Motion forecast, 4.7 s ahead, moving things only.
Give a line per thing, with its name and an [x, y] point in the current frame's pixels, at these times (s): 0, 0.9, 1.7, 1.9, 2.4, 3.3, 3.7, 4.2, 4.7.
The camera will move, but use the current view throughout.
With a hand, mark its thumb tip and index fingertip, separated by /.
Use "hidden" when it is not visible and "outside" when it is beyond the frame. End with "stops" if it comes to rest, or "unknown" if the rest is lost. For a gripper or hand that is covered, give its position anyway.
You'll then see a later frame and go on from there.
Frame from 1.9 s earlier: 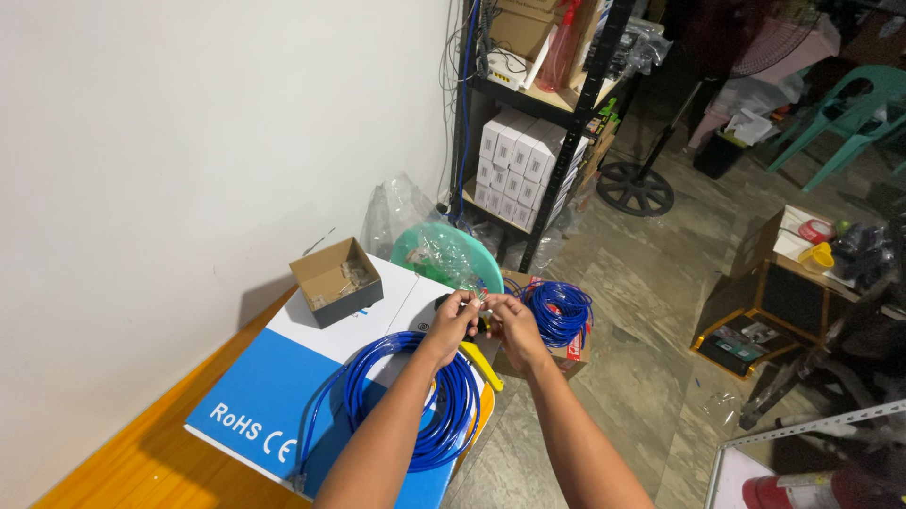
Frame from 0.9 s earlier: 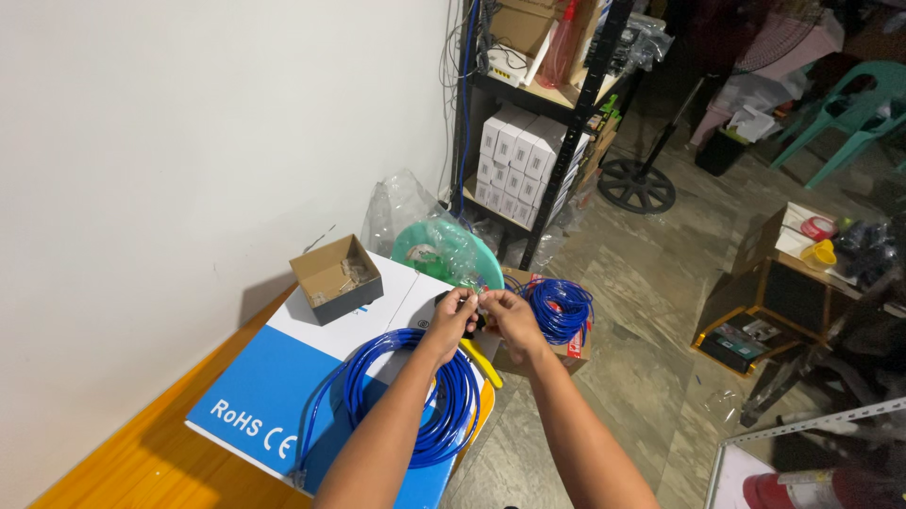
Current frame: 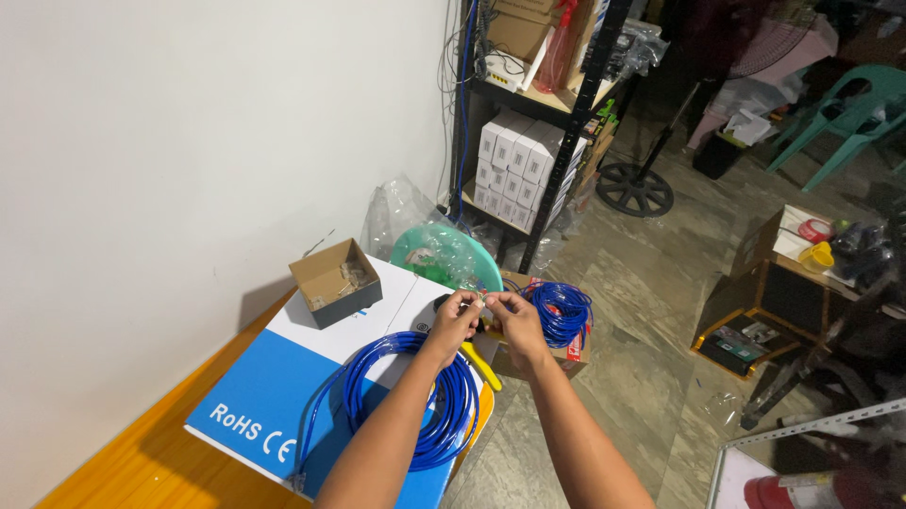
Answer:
left hand: [481, 304]/[479, 304] [496, 313]/[497, 313] [494, 311]/[492, 311] [492, 311]/[490, 311] [490, 315]/[489, 315] [485, 318]/[485, 315] [490, 319]/[488, 317] [495, 318]/[495, 317] [497, 321]/[497, 317]
right hand: [489, 299]/[485, 300] [507, 315]/[502, 314] [500, 316]/[496, 315] [499, 315]/[496, 314] [495, 314]/[492, 313] [489, 309]/[486, 310] [496, 316]/[501, 315] [504, 319]/[510, 316] [507, 318]/[509, 319]

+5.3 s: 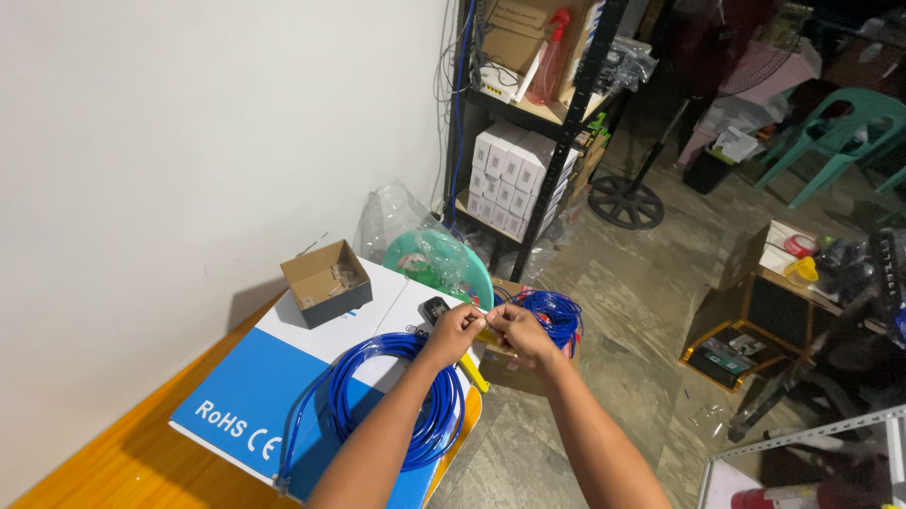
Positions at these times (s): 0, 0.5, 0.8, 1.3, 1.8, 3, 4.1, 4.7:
right hand: [489, 314]/[488, 321] [488, 311]/[489, 316] [483, 310]/[482, 312] [486, 309]/[484, 312] [481, 308]/[477, 310] [485, 307]/[483, 312] [488, 314]/[492, 313] [503, 301]/[499, 305]

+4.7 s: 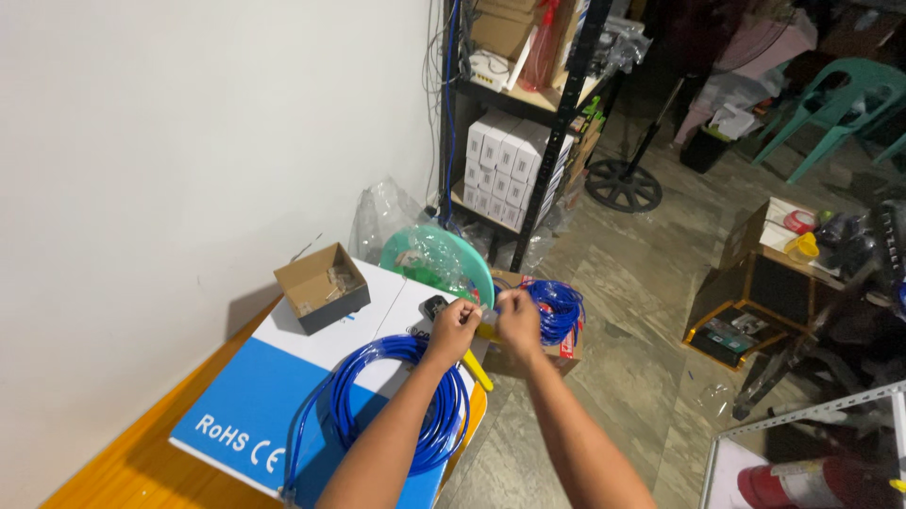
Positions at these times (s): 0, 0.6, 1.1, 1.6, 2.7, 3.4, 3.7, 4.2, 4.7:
right hand: [503, 294]/[500, 298] [481, 309]/[474, 305] [477, 302]/[472, 308] [480, 301]/[483, 306] [474, 304]/[476, 306] [479, 303]/[482, 311] [513, 282]/[512, 287] [482, 308]/[485, 306] [490, 312]/[493, 310]

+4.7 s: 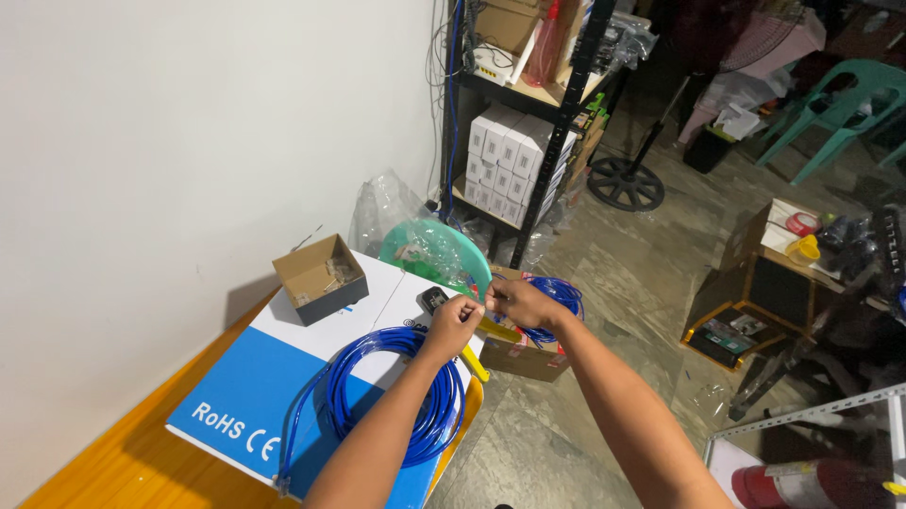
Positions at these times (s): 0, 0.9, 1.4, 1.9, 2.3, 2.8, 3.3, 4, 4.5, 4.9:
yellow-handled crimping tool: [466, 332] [466, 332] [466, 332] [469, 327] [492, 335] [532, 318] [514, 318] [512, 318] [507, 317] [505, 315]
left hand: [482, 310]/[478, 311] [479, 301]/[480, 303] [482, 303]/[480, 305] [483, 302]/[482, 304] [486, 302]/[486, 302] [495, 313]/[494, 310] [503, 320]/[501, 319] [501, 318]/[498, 318] stops
right hand: [489, 307]/[492, 306] [489, 300]/[486, 298] [480, 292]/[482, 308] [479, 338]/[506, 296] [502, 366]/[511, 314] [526, 339]/[519, 344] [519, 345]/[506, 339] [514, 348]/[503, 342] [508, 342]/[501, 339] [503, 339]/[499, 340]

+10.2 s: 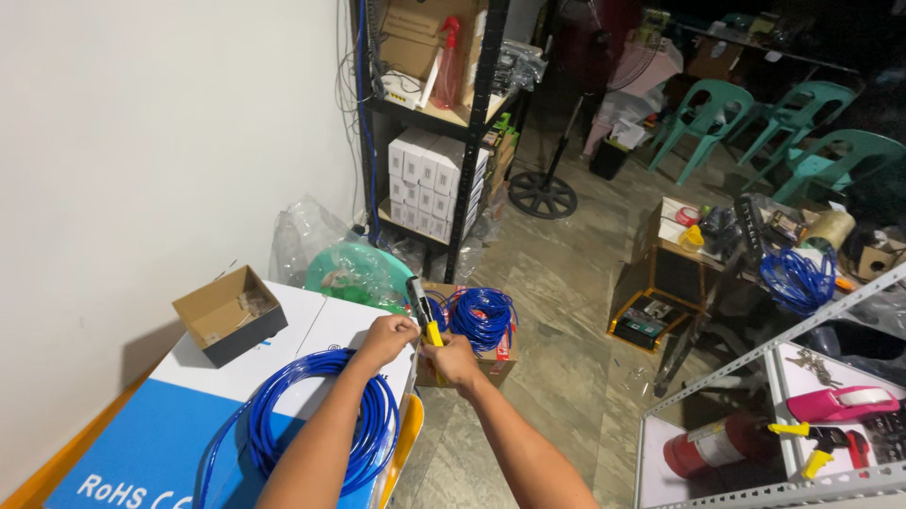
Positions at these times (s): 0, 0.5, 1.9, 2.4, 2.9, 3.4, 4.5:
yellow-handled crimping tool: [429, 324] [434, 327] [436, 325] [474, 309] [406, 326] [398, 343] [398, 343]
left hand: [418, 332]/[418, 333] [422, 332]/[420, 332] [424, 332]/[423, 331] [420, 324]/[420, 325] [404, 319]/[408, 319] [408, 318]/[410, 319] [413, 318]/[413, 319]
right hand: [422, 347]/[424, 352] [425, 351]/[429, 355] [432, 346]/[434, 354] [463, 329]/[482, 323] [404, 362]/[429, 319] [417, 346]/[409, 327] [420, 313]/[425, 309]

